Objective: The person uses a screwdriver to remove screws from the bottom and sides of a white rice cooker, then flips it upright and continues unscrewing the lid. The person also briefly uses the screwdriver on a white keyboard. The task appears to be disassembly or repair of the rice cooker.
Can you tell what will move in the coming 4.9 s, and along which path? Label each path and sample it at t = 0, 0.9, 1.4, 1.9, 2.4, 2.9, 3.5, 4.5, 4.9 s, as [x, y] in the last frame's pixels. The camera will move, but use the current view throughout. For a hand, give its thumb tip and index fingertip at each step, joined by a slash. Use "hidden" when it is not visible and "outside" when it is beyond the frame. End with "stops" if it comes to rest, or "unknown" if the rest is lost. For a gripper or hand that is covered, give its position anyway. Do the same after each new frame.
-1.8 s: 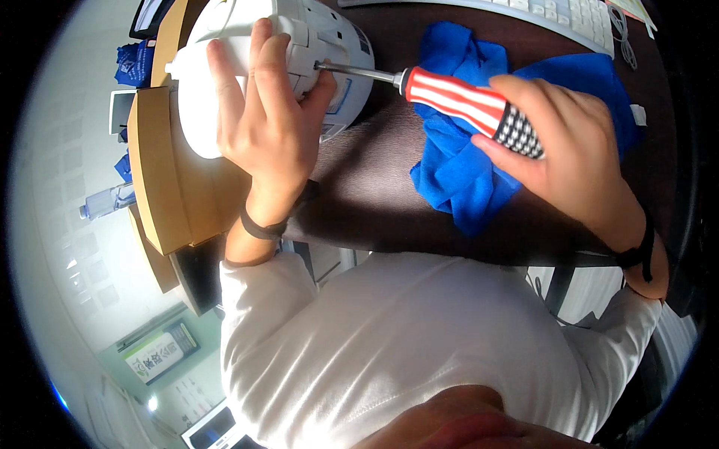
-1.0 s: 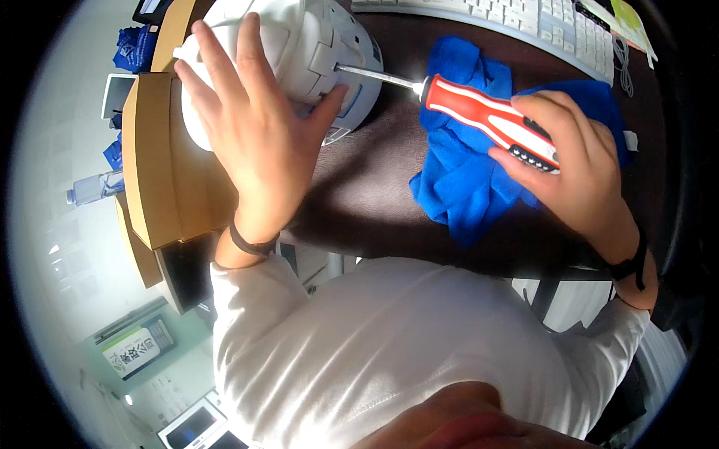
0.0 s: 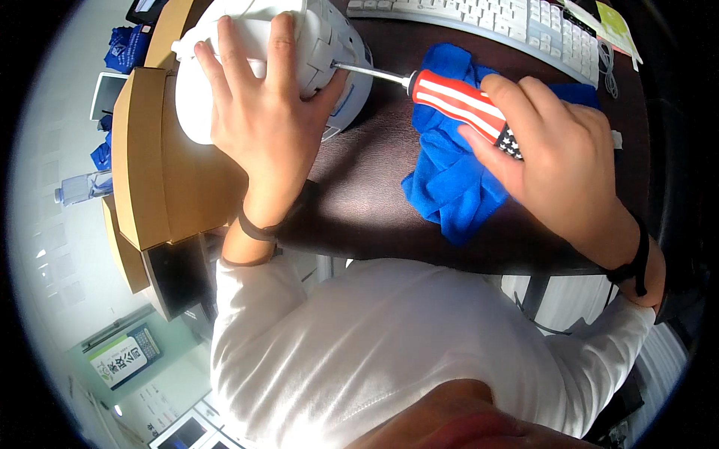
stars-and-stripes screwdriver: [443, 94] [440, 88] [435, 85] [432, 84] [513, 104] [516, 111] [513, 110] stops
white rice cooker: [286, 65] [290, 64] [287, 68] [289, 64] [290, 63] [277, 77] [266, 69] [245, 49] [242, 59]
left hand: [328, 69]/[298, 12] [326, 72]/[288, 15] [328, 70]/[294, 15] [328, 66]/[289, 13] [291, 83]/[263, 42] [285, 100]/[248, 53] [191, 55]/[168, 49] [195, 14]/outside [198, 20]/[194, 3]
right hand: [478, 137]/[492, 91] [467, 126]/[488, 86] [474, 132]/[480, 90] [471, 138]/[482, 101] [517, 152]/[526, 146] [516, 147]/[519, 147] [516, 148]/[516, 144] [518, 140]/[531, 140] [518, 144]/[528, 140]

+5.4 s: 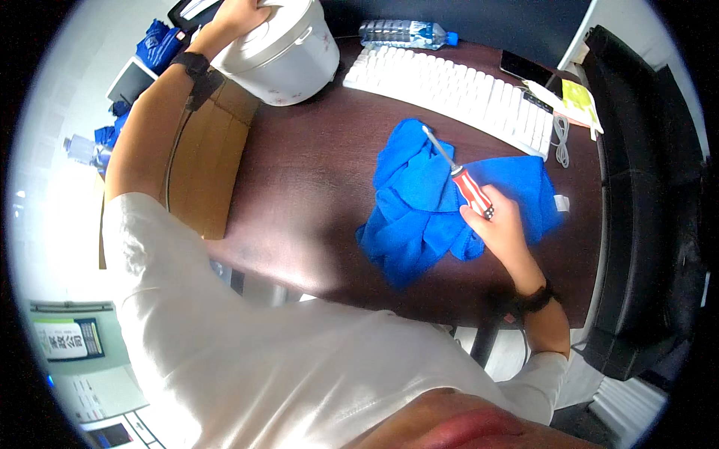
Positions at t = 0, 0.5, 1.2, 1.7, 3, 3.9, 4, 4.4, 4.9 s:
stars-and-stripes screwdriver: [462, 180] [457, 182] [371, 218] [509, 244] [515, 166] [339, 147] [342, 149] [356, 165] [355, 165]
blue cloth: [440, 200] [440, 200] [452, 199] [523, 256] [532, 215] stops
white keyboard: [455, 92] [455, 92] [464, 97] [441, 131] [389, 201] stops
left hand: [258, 11]/outside [252, 2]/outside [386, 108]/[404, 54] [371, 159]/[381, 96] [323, 164]/[329, 123] [307, 152]/[311, 152] stops
right hand: [459, 208]/[473, 206] [459, 212]/[473, 208] [392, 238]/[402, 224] [504, 265]/[513, 251] [507, 193]/[514, 187] [339, 149]/[368, 143] [342, 150]/[371, 145] [356, 167]/[380, 164] [356, 172]/[378, 166]

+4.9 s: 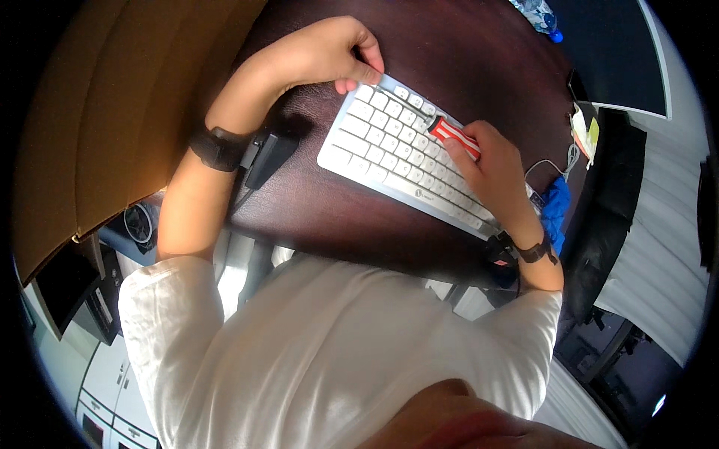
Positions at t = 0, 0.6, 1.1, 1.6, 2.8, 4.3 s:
stars-and-stripes screwdriver: [440, 128] [456, 127] [521, 156] [516, 162] [517, 149] [520, 140]
white keycap: [375, 79] [378, 75] [361, 44] [365, 58] hidden [326, 197]
left hand: [380, 79]/[375, 75] [378, 75]/[376, 73] [367, 35]/[362, 37] [367, 52]/[364, 47] [338, 207]/[340, 198] [318, 207]/[327, 187]
right hand: [448, 143]/[466, 142] [466, 142]/[478, 145] [520, 167]/[509, 164] [515, 172]/[507, 167] [517, 164]/[506, 154] [518, 156]/[506, 149]

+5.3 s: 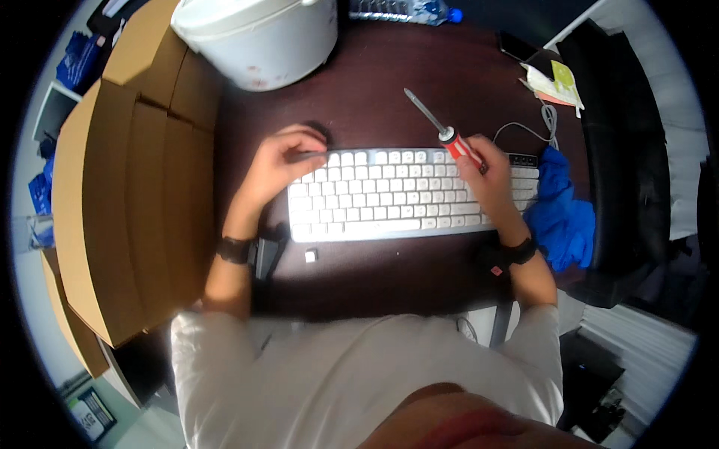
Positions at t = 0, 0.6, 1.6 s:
stars-and-stripes screwdriver: [452, 141] [389, 169] [386, 181]
right hand: [456, 158]/[459, 154] [416, 183]/[423, 161] [404, 202]/[414, 180]

